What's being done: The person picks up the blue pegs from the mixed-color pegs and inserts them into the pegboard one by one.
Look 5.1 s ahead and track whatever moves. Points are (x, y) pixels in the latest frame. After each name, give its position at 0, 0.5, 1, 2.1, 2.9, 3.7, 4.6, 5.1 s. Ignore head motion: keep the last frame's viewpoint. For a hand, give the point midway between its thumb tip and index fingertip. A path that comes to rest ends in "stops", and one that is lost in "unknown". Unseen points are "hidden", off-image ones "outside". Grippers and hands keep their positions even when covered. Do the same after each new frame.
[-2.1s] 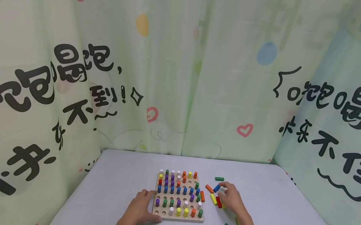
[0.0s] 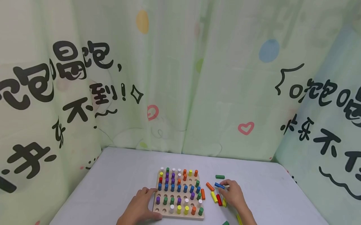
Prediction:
blue cylindrical peg: (220, 186) (216, 184) (209, 185) (195, 184) (184, 186) (175, 189) (167, 189) (163, 190)
right hand: (224, 185) (220, 185) (214, 184) (199, 184) (188, 185) (179, 187) (173, 187) (169, 187)

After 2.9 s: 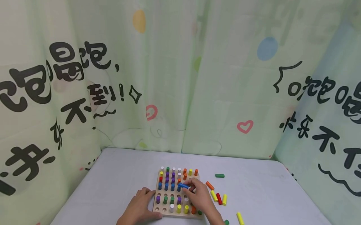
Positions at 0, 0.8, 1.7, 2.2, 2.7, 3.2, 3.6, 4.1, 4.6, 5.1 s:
blue cylindrical peg: (184, 186) (175, 188) (166, 189) (163, 190) (163, 189) (161, 190) stops
right hand: (188, 185) (178, 186) (173, 187) (169, 187) (167, 188) (166, 187) (165, 187) (167, 185) (177, 187) (188, 200)

